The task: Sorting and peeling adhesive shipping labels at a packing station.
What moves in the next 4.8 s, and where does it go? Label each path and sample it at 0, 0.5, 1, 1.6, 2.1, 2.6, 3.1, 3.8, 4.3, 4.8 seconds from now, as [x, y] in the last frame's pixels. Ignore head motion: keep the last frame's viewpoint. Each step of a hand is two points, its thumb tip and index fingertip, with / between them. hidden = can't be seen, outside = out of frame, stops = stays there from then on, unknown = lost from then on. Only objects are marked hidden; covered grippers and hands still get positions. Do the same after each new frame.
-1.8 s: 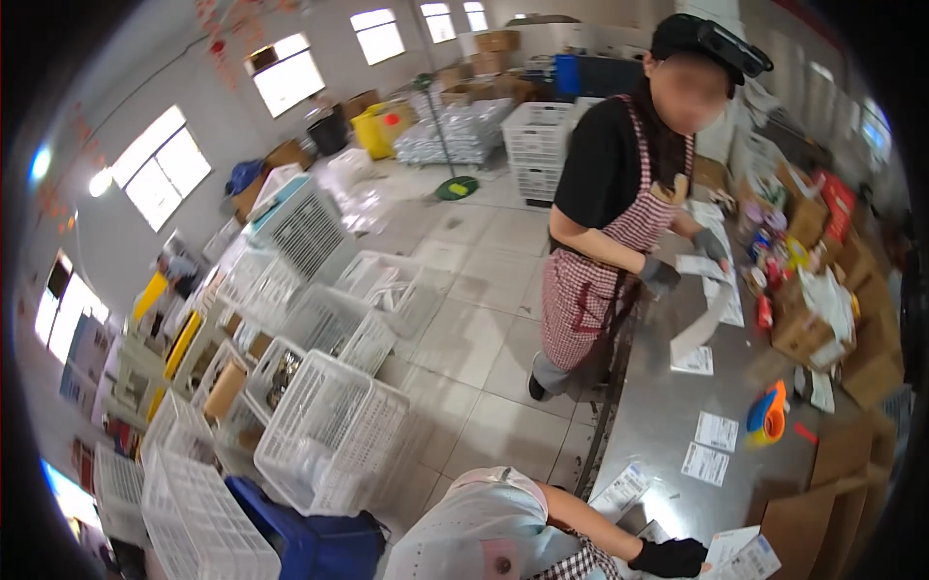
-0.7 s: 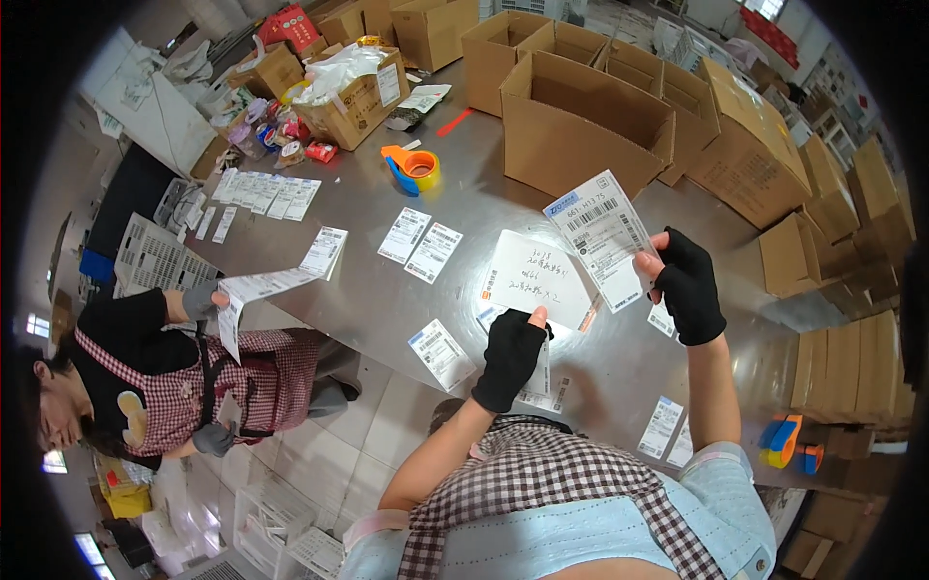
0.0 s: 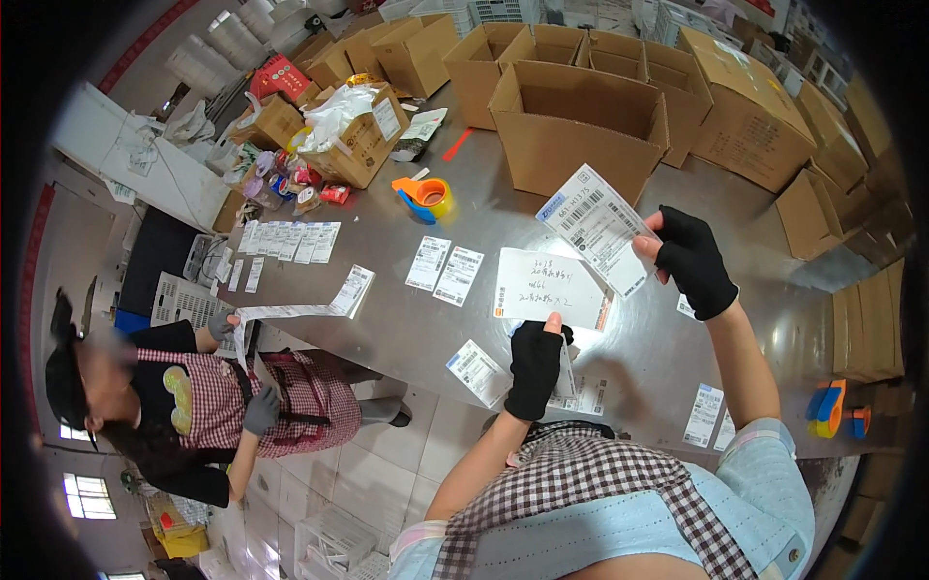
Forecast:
folded stack of blue-header shipping labels: [598, 229] [592, 212] [575, 213] [544, 236] [504, 208] [485, 200] stops
white handwritten note: [552, 289] [540, 287] [540, 280] [528, 257] stops
fan-folded strip of shipping labels: [578, 384] [572, 385] [572, 376] [563, 349] [531, 303] [528, 303] [534, 303] [534, 304] [535, 304] [543, 325]
left hand: [553, 315]/[566, 338] [545, 310]/[560, 330] [539, 294]/[559, 313] [548, 290]/[563, 298] [574, 304]/[587, 313] [569, 304]/[581, 313] [579, 306]/[584, 320] [577, 302]/[582, 316] [576, 297]/[582, 309] [605, 306]/[602, 313]
right hand: [641, 241]/[642, 241] [635, 226]/[637, 228] [610, 221]/[609, 226] [560, 239]/[564, 242] [516, 213]/[521, 212] [497, 208]/[506, 213] [550, 268]/[551, 269] [506, 225]/[494, 205] [499, 204]/[489, 192] [602, 350]/[597, 356]

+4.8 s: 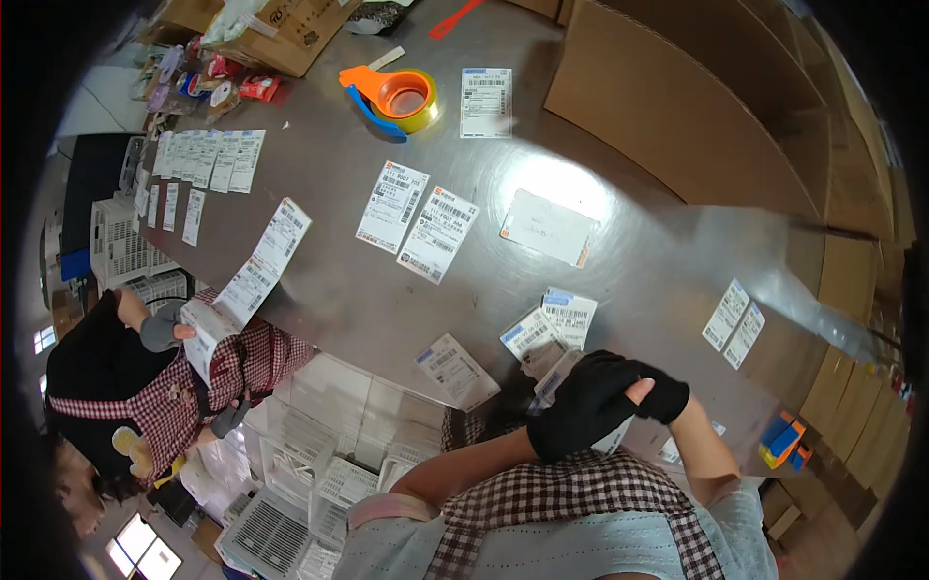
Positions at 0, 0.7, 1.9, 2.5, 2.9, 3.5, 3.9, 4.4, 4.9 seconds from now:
fan-folded strip of shipping labels: [552, 345] [583, 400] [575, 414] [580, 420] [589, 408] [572, 397] [569, 397] [566, 394] [572, 404]
left hand: [648, 387]/[638, 386] [516, 432]/[532, 431] [545, 456]/[552, 442] [491, 338]/[487, 330] [528, 322]/[520, 292] [465, 411]/[459, 393] [478, 393]/[453, 371] [499, 407]/[493, 397] [538, 446]/[548, 435]
right hand: [614, 386]/[604, 387] [614, 433]/[609, 386] [595, 452]/[593, 405] [625, 478]/[627, 440] [620, 472]/[621, 437] [617, 453]/[618, 418] [612, 455]/[611, 422] [595, 444]/[597, 410] [594, 451]/[591, 411]

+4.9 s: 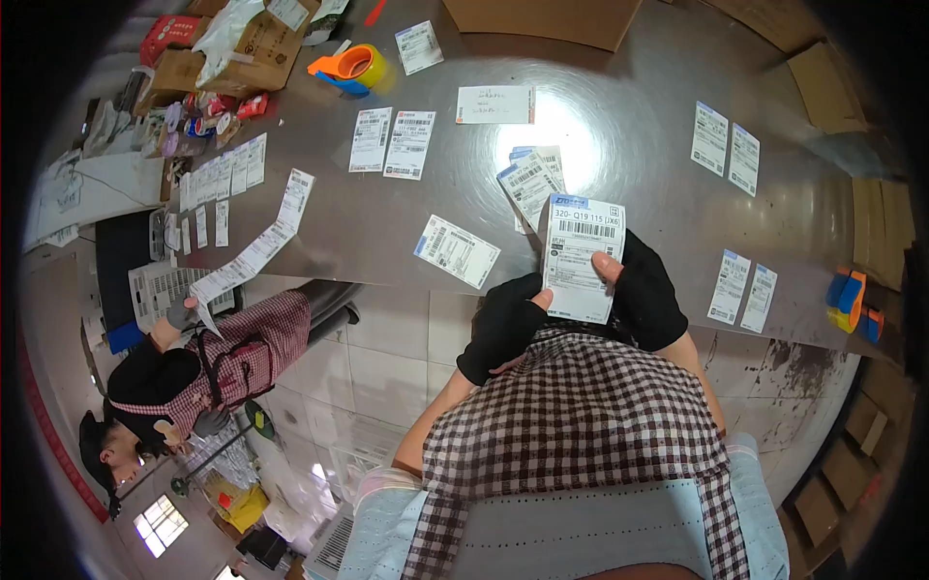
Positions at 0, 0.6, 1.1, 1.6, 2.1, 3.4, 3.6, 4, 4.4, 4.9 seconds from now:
fan-folded strip of shipping labels: [559, 225] [552, 213] [541, 202] [555, 204] [546, 183] [600, 206] [601, 206] [648, 214] [587, 212] [566, 231]
blue-header shipping label: hidden hidden hidden hidden [633, 289] [769, 301] [769, 300] [782, 306] stops
left hand: [545, 287]/[557, 283] [523, 227]/[549, 210] [515, 216]/[537, 197] [536, 220]/[554, 205] [618, 266]/[613, 247] [585, 216]/[563, 223] [585, 221]/[565, 226] [656, 304]/[632, 282] [647, 323]/[628, 283] [538, 279]/[548, 284]
right hand: [598, 259]/[584, 230] [597, 288]/[588, 238] [598, 294]/[588, 240] [607, 271]/[594, 231] [649, 282]/[635, 254] [777, 302]/[776, 307] [775, 300]/[778, 304] [629, 275]/[604, 275] [585, 309]/[574, 276] [593, 248]/[570, 218]

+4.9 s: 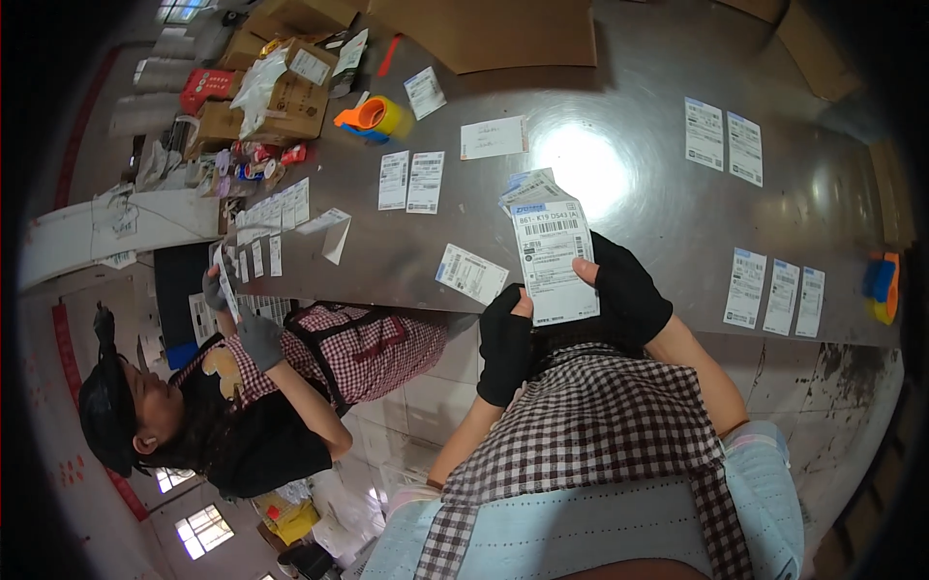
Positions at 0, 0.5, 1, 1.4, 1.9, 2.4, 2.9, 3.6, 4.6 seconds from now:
fan-folded strip of shipping labels: [552, 249] [543, 253] [530, 251] [537, 256] [539, 265] [546, 262] [548, 259] [553, 257] [551, 265]
left hand: [527, 295]/[540, 299] [524, 297]/[527, 287] [495, 254]/[512, 227] [504, 256]/[520, 231] [496, 247]/[516, 224] [499, 243]/[521, 225] [502, 241]/[523, 219] [513, 246]/[533, 225] [506, 249]/[523, 223]
right hand: [576, 262]/[558, 236] [564, 267]/[548, 244] [578, 299]/[562, 275] [576, 304]/[562, 266] [579, 320]/[568, 262] [585, 317]/[574, 260] [578, 292]/[570, 264] [577, 281]/[571, 260] [577, 296]/[570, 263]

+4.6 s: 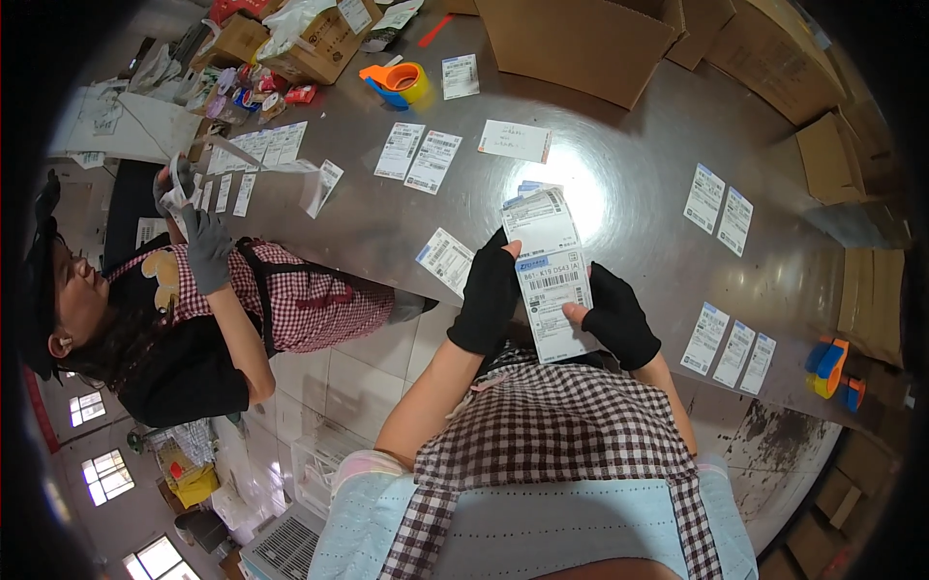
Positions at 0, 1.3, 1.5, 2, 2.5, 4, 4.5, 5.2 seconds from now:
left hand: [515, 242]/[534, 224] [513, 238]/[532, 217] [515, 239]/[539, 222] [517, 238]/[539, 224] [540, 249]/[553, 234] [534, 252]/[542, 229] [533, 255]/[542, 232] [513, 238]/[547, 222]
right hand: [570, 305]/[566, 273] [576, 313]/[571, 278] [580, 311]/[576, 298] [594, 313]/[592, 302] [583, 298]/[594, 252] unknown

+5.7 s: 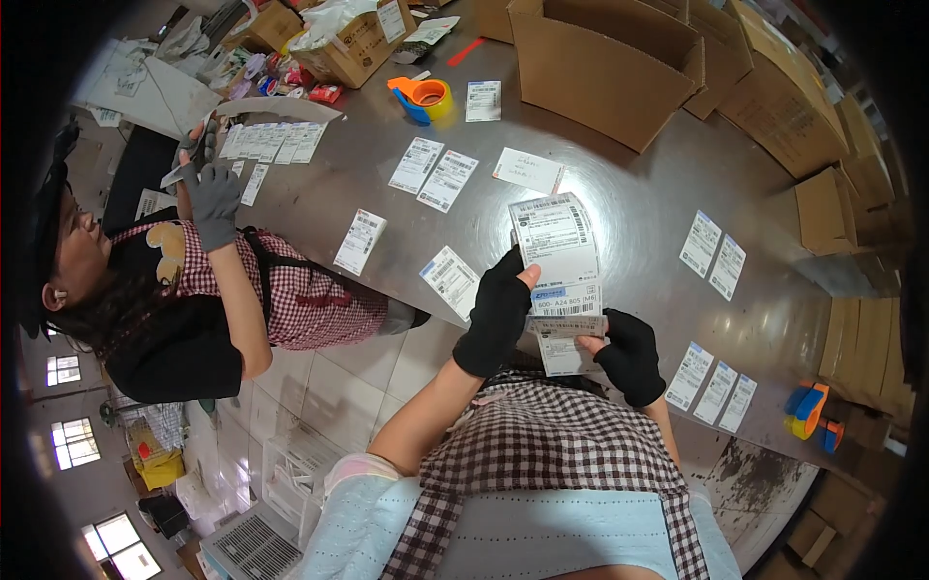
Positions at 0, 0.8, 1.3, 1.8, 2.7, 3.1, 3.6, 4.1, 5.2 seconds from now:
fan-folded strip of shipping labels: [560, 283] [562, 275] [572, 300] [565, 294] [571, 292] [586, 324] [572, 326] [578, 316] [578, 260]
folded stack of blue-header shipping labels: hidden hidden hidden hidden hidden [639, 364] [648, 375] [648, 365] [705, 314]
left hand: [532, 264]/[545, 244] [540, 270]/[547, 249] [554, 274]/[559, 259] [532, 260]/[541, 231] [542, 284]/[546, 258] [597, 294]/[605, 250] [619, 302]/[613, 291] [625, 266]/[607, 263] [554, 247]/[544, 251]
right hand: [582, 339]/[582, 328] [586, 333]/[587, 321] [600, 327]/[603, 305] [587, 358]/[590, 341] [602, 357]/[603, 339] [641, 368]/[648, 357] [648, 398]/[664, 376] [653, 387]/[672, 372] [721, 316]/[729, 313]

